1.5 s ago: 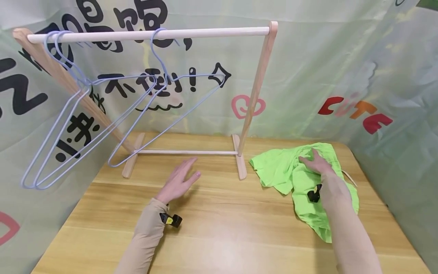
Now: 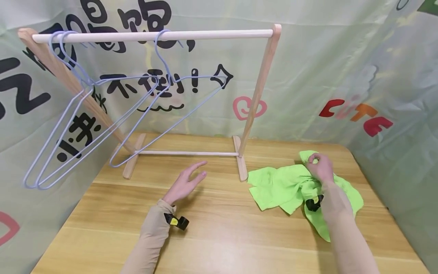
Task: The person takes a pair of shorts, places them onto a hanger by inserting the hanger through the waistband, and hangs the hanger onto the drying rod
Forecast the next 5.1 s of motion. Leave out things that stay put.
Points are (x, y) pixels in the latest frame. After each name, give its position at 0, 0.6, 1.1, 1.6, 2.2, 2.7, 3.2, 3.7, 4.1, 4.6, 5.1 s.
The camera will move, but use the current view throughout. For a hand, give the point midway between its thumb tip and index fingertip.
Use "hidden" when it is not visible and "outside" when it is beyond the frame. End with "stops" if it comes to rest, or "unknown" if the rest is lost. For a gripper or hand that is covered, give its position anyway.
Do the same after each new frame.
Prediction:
neon green shorts: (303, 187) (299, 181) (290, 172) (272, 178) (267, 179) (257, 175) (250, 180) (251, 171) (246, 171) (243, 154) (238, 178)
left hand: (209, 168) (211, 168) (217, 166) (233, 157) (243, 158) (223, 137) (215, 131) (205, 119) (205, 115) (195, 109) (201, 149)
right hand: (313, 165) (319, 148) (313, 143) (295, 143) (290, 144) (283, 139) unknown

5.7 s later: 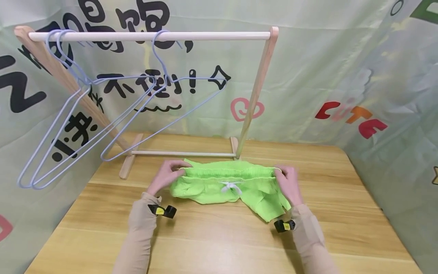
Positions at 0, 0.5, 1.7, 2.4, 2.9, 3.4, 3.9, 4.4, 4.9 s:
light blue wire hanger: (168, 85) (168, 85) (176, 82) (161, 78) (162, 89) (182, 111) (213, 135) (226, 142) (238, 150)
left hand: (190, 168) (154, 144) (134, 150) (119, 155) (104, 160) (103, 164) (132, 161) (147, 163) (165, 164)
right hand: (280, 176) (281, 174) (280, 172) (281, 171) (283, 171) (283, 171) (286, 170) (286, 167) (284, 166)

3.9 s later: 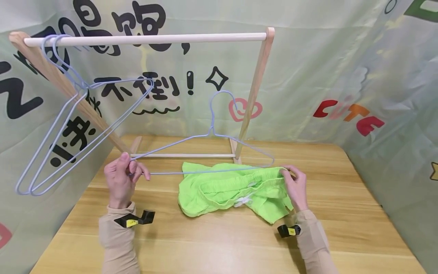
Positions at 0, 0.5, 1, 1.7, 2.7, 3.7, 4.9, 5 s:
neon green shorts: (235, 189) (235, 189) (235, 189) (235, 189) (236, 189) (241, 189) (244, 193) (244, 193)
light blue wire hanger: (212, 136) (225, 143) (238, 151) (253, 154) (263, 162) (259, 160) (271, 161) (272, 161)
left hand: (131, 164) (147, 166) (164, 166) (185, 169) (199, 173) (200, 173) (216, 192) (213, 190)

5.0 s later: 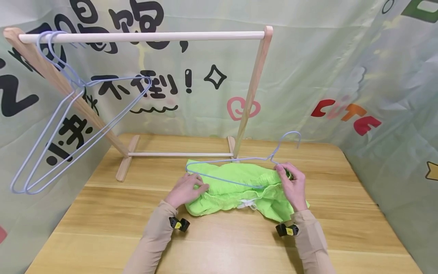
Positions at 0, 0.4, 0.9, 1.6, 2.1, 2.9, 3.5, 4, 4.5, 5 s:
neon green shorts: (242, 192) (242, 186) (241, 184) (239, 183) (237, 185) stops
light blue wire hanger: (270, 160) (270, 158) (272, 158) (276, 159) (262, 167) (243, 166) (244, 167) (238, 164) (230, 157) (232, 158)
left hand: (211, 190) (202, 176) (197, 172) (190, 163) (189, 163) (208, 169) (211, 174) (207, 173) (199, 167) (199, 168)
right hand: (281, 168) (282, 168) (282, 168) (286, 170) (276, 174) (261, 172) (263, 172) (267, 171) (273, 169) (278, 172)

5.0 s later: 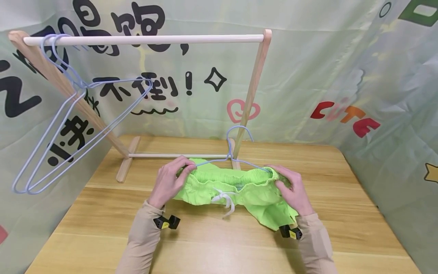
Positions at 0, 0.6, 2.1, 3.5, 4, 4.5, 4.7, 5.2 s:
neon green shorts: (234, 190) (237, 188) (230, 189) (224, 188) (224, 187) (208, 181) (194, 174) (174, 157)
light blue wire hanger: (230, 159) (237, 157) (242, 146) (235, 141) (235, 139) (214, 125) (200, 116) (170, 95)
left hand: (198, 168) (197, 165) (171, 166) (161, 161) unknown
right hand: (276, 174) (286, 169) (295, 162) (303, 163) (303, 161) (307, 157) (304, 158) (300, 160)

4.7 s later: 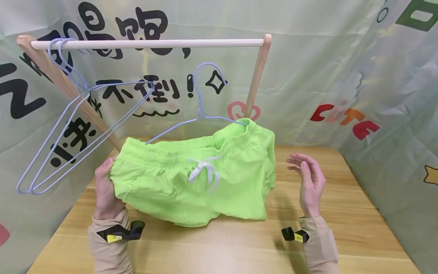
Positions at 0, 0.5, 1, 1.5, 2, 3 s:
neon green shorts: (196, 175) (175, 158) (164, 159) (182, 149) (189, 140) hidden
light blue wire hanger: (201, 118) (172, 97) (161, 92) (191, 85) (200, 72) hidden
left hand: (122, 160) (95, 160) (89, 161) (120, 146) (133, 129) unknown

